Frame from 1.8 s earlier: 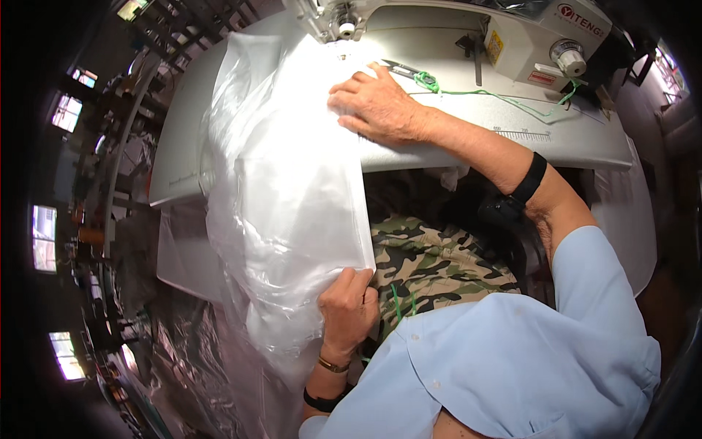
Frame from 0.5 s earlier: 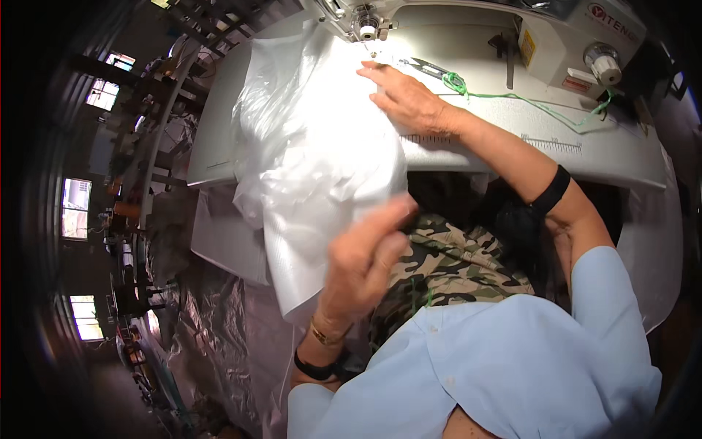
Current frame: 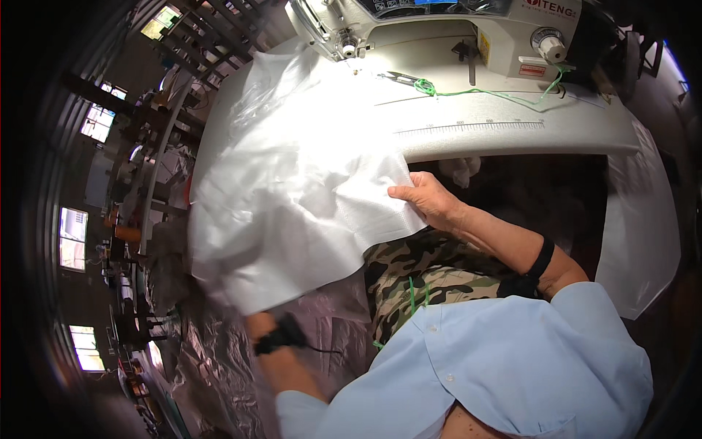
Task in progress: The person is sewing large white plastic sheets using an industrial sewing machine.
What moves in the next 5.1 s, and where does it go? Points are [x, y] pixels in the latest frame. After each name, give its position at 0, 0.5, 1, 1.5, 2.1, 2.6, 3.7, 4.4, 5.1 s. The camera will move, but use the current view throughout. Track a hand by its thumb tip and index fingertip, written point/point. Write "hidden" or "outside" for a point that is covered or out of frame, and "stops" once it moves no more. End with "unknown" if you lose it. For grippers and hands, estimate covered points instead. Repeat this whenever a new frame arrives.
white plastic sheet: [313, 192] [292, 204] [314, 193] [322, 187] [316, 180] stops
clear plastic sheet: [258, 110] [237, 123] [228, 169] [289, 180] [314, 207] [277, 204] [236, 191] [302, 197] [332, 185]
left hand: [287, 263]/[287, 249] [297, 289]/[296, 276] [276, 189]/[267, 177] [370, 264]/[351, 274] [404, 275]/[383, 295] [331, 268]/[290, 236] [120, 244]/[110, 224] [340, 233]/[347, 210] [409, 241]/[406, 217]
right hand: [390, 188]/[385, 190] [375, 204]/[376, 206] [385, 197]/[384, 202] [397, 192]/[398, 201] [411, 188]/[417, 179] [358, 213]/[336, 217] [383, 211]/[371, 229] [391, 250]/[393, 264] [419, 236]/[409, 238]

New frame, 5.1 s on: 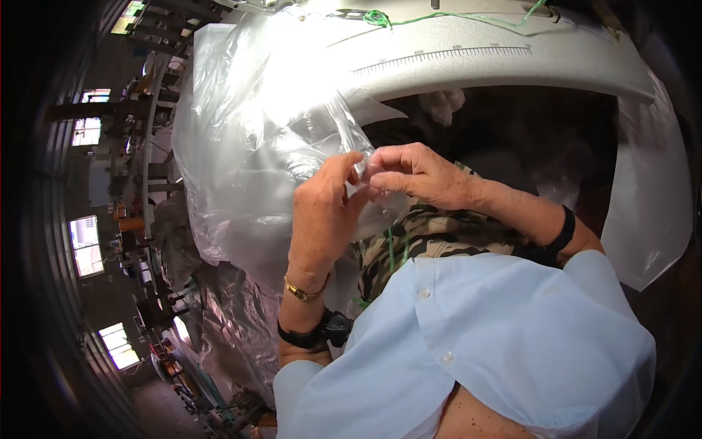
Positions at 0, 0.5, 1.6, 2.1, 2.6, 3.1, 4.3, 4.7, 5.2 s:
clear plastic sheet: [263, 148] [272, 148] [255, 152] [250, 150] [247, 151] [250, 165] [265, 167] [260, 166] [248, 151]
left hand: [370, 192]/[362, 167] [360, 185]/[352, 180] [315, 166]/[307, 163] [329, 206]/[308, 176] [342, 210]/[310, 169] [331, 217]/[317, 193] [338, 225]/[330, 208] [363, 219]/[351, 188] [327, 199]/[324, 197]
right hand: [374, 188]/[368, 190] [384, 122]/[392, 116] [374, 169]/[368, 141] [379, 230]/[380, 216] [384, 224]/[387, 221] [397, 214]/[392, 222] [374, 213]/[374, 213] [378, 214]/[377, 210] [386, 116]/[396, 102]

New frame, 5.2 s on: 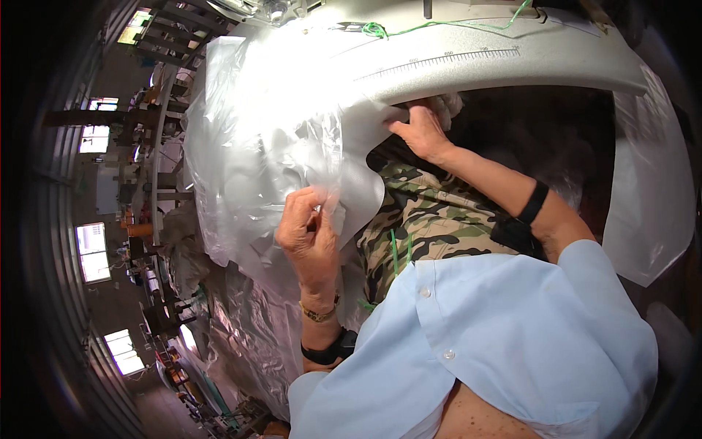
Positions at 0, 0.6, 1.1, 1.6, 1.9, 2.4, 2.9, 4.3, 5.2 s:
white plastic sheet: [298, 137] [300, 132] [274, 133] [298, 136] [302, 139] [304, 132] [303, 131] [314, 127] [314, 129]
clear plastic sheet: [258, 154] [255, 170] [239, 172] [255, 173] [259, 175] [257, 172] [264, 168] stops
left hand: [331, 199]/[329, 197] [330, 169]/[329, 169] [323, 127]/[320, 127] [370, 182]/[372, 160] [378, 187]/[382, 162] [369, 175]/[367, 174] [365, 172]/[356, 179] [373, 171]/[357, 171] [374, 174]/[363, 177]
right hand: [387, 123]/[398, 110] [364, 172]/[369, 175] [362, 177]/[364, 183] [381, 170]/[377, 178] [382, 171]/[372, 181] [376, 177]/[364, 183] [375, 162]/[367, 129] [361, 152]/[365, 162] [366, 143]/[369, 155]

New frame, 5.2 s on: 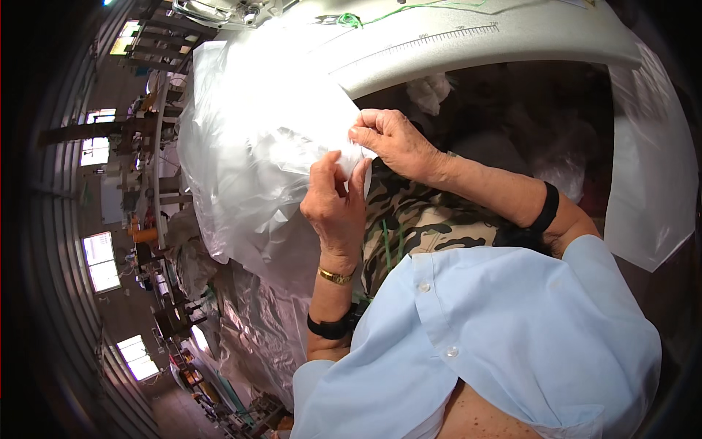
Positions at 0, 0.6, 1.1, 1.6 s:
white plastic sheet: [291, 123] [294, 121] [292, 117] [259, 122]
clear plastic sheet: [252, 162] [254, 161] [253, 157] [225, 165]
left hand: [357, 163]/[346, 167] [359, 166]/[359, 151] [379, 174]/[368, 156] [376, 136]/[310, 129]
right hand: [347, 133]/[353, 145] [361, 131]/[350, 119] [350, 136]/[358, 157] [329, 126]/[327, 138]

